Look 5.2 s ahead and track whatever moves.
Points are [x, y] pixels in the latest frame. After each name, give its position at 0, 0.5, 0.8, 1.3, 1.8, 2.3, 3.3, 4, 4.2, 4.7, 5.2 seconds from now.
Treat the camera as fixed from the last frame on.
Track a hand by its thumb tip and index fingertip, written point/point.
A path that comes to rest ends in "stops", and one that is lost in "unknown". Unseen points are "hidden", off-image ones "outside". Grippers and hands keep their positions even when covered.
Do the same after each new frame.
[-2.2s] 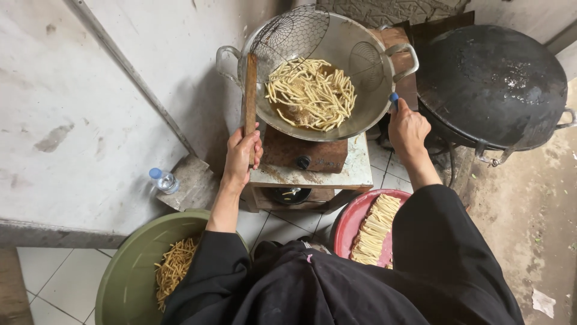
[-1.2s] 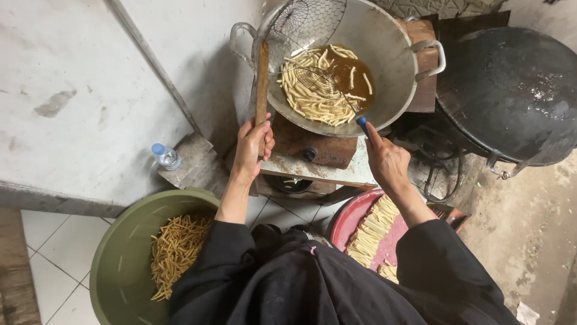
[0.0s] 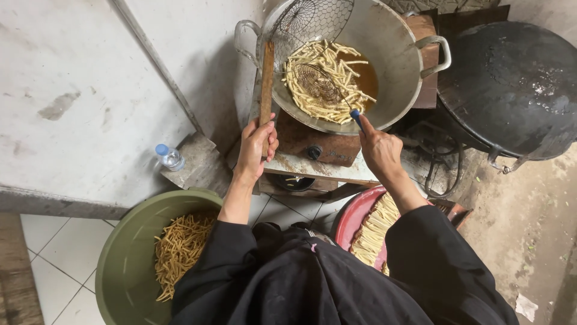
large wire strainer with wooden handle: [271, 46] [268, 45] [264, 45] [265, 46] [262, 48] [273, 59] [285, 73] [286, 71] [284, 72] stops
small wire skimmer with blue handle: [339, 94] [345, 89] [351, 91] [339, 111] [361, 96] [367, 78] [348, 81] [345, 75] [350, 71] [350, 81] [352, 80]
right hand: [362, 135]/[362, 119] [367, 126]/[367, 112] [372, 115]/[373, 106] [374, 118]/[378, 128] [380, 127]/[380, 121] [384, 117]/[386, 107] [377, 130]/[373, 110] [383, 120]/[373, 99] [382, 119]/[381, 97] [387, 128]/[379, 108] [391, 122]/[382, 101]

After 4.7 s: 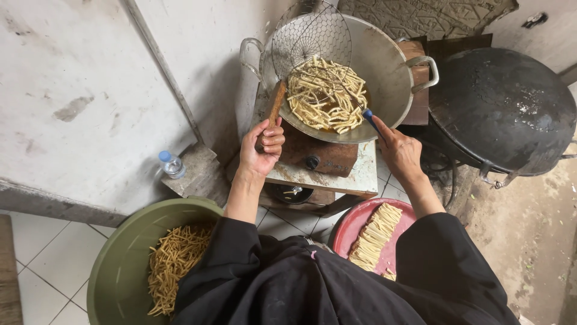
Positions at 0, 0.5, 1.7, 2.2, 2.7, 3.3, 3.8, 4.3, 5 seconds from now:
small wire skimmer with blue handle: [346, 92] [348, 92] [335, 86] [334, 95] [336, 96] [339, 96] [333, 99] stops
right hand: [381, 136]/[373, 118] [385, 131]/[376, 111] [362, 129]/[357, 109] [363, 139]/[358, 122] [363, 141]/[358, 122] [362, 144]/[361, 125] [357, 145]/[355, 125] [365, 137]/[362, 117] [367, 137]/[364, 118]

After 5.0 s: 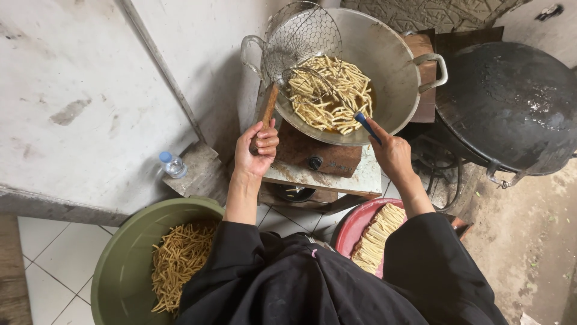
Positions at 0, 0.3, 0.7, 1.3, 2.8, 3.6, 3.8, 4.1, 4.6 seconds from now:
right hand: [371, 140]/[368, 120] [373, 139]/[370, 118] [371, 142]/[367, 123] [379, 138]/[374, 117] [362, 139]/[364, 118] [360, 143]/[363, 122] [360, 144]/[362, 124] [361, 141]/[364, 121] [358, 139]/[361, 120]

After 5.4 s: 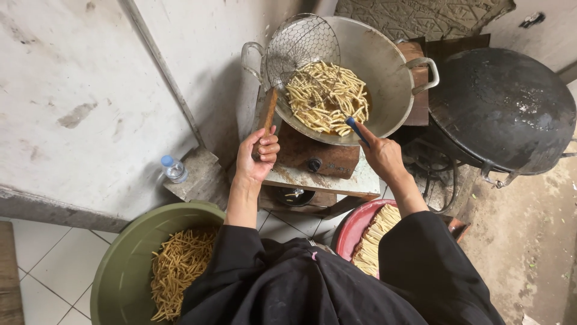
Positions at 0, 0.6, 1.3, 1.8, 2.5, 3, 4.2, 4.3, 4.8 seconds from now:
large wire strainer with wooden handle: [276, 88] [271, 82] [282, 68] [296, 61] [283, 60] [292, 67] [295, 77] [296, 77] [291, 75]
small wire skimmer with blue handle: [332, 103] [330, 103] [357, 90] [362, 92] [345, 101] [337, 102] [332, 133] [333, 132] [346, 125]
left hand: [263, 131]/[274, 126] [261, 128]/[271, 123] [286, 135]/[289, 133] [294, 142]/[292, 139] [284, 144]/[282, 138] [289, 144]/[288, 140] [280, 151]/[284, 143] stops
right hand: [361, 144]/[357, 123] [361, 124]/[358, 121] [369, 131]/[374, 116] [374, 136]/[378, 121] [361, 135]/[362, 120] [354, 136]/[355, 122] [361, 178]/[356, 163] [362, 178]/[359, 163] [370, 172]/[371, 155]

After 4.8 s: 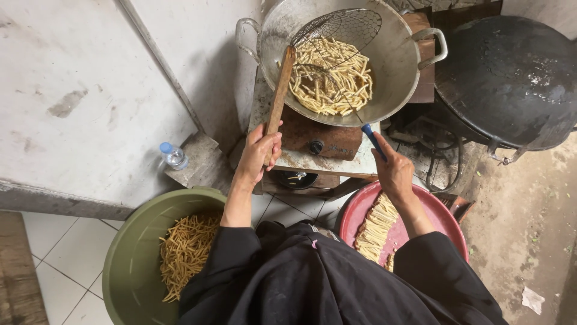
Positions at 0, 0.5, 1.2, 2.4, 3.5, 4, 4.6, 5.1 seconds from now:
large wire strainer with wooden handle: [290, 52] [287, 52] [284, 51] [279, 36] [287, 45] [282, 45] [268, 44] [269, 48]
small wire skimmer with blue handle: [349, 105] [345, 104] [338, 99] [343, 85] [349, 88] [336, 76] [335, 88] [341, 86]
batch of pale yellow dough sticks: [330, 77] [330, 76] [328, 75] [333, 73] [325, 73] [316, 77] [308, 71] [318, 70]
left hand: [280, 134]/[283, 124] [279, 133]/[282, 122] [276, 133]/[279, 122] [280, 121]/[280, 112] [301, 116]/[299, 119] [288, 115]/[287, 113] [269, 113]/[270, 113] [272, 117]/[271, 117]
right hand: [374, 153]/[375, 136] [368, 152]/[370, 135] [361, 146]/[362, 129] [364, 119]/[365, 106] [380, 96]/[377, 97] [356, 115]/[357, 100] [359, 145]/[361, 127] [362, 143]/[362, 126]

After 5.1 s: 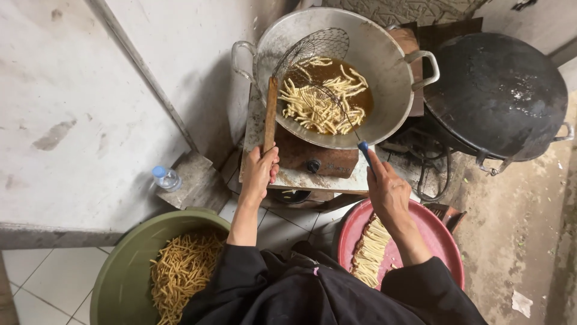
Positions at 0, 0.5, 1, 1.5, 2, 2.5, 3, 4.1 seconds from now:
large wire strainer with wooden handle: [274, 80] [285, 76] [282, 77] [287, 76] [286, 71] [281, 67] [278, 63] [292, 65]
small wire skimmer with blue handle: [345, 116] [342, 117] [338, 111] [343, 115] [333, 112] [329, 110] [337, 102] [399, 91]
batch of pale yellow dough sticks: [322, 100] [334, 98] stops
left hand: [277, 149]/[275, 148] [286, 149]/[283, 150] [286, 150]/[284, 153] [291, 157]/[288, 158] [290, 155]/[287, 156] [286, 151]/[282, 149] [285, 148]/[282, 150] [296, 144]/[279, 135]
right hand: [368, 173]/[367, 156] [367, 164]/[362, 147] [371, 154]/[363, 137] [387, 153]/[374, 141] [370, 147]/[360, 131] [361, 149]/[356, 133] [369, 143]/[364, 127] [406, 120]/[410, 112]

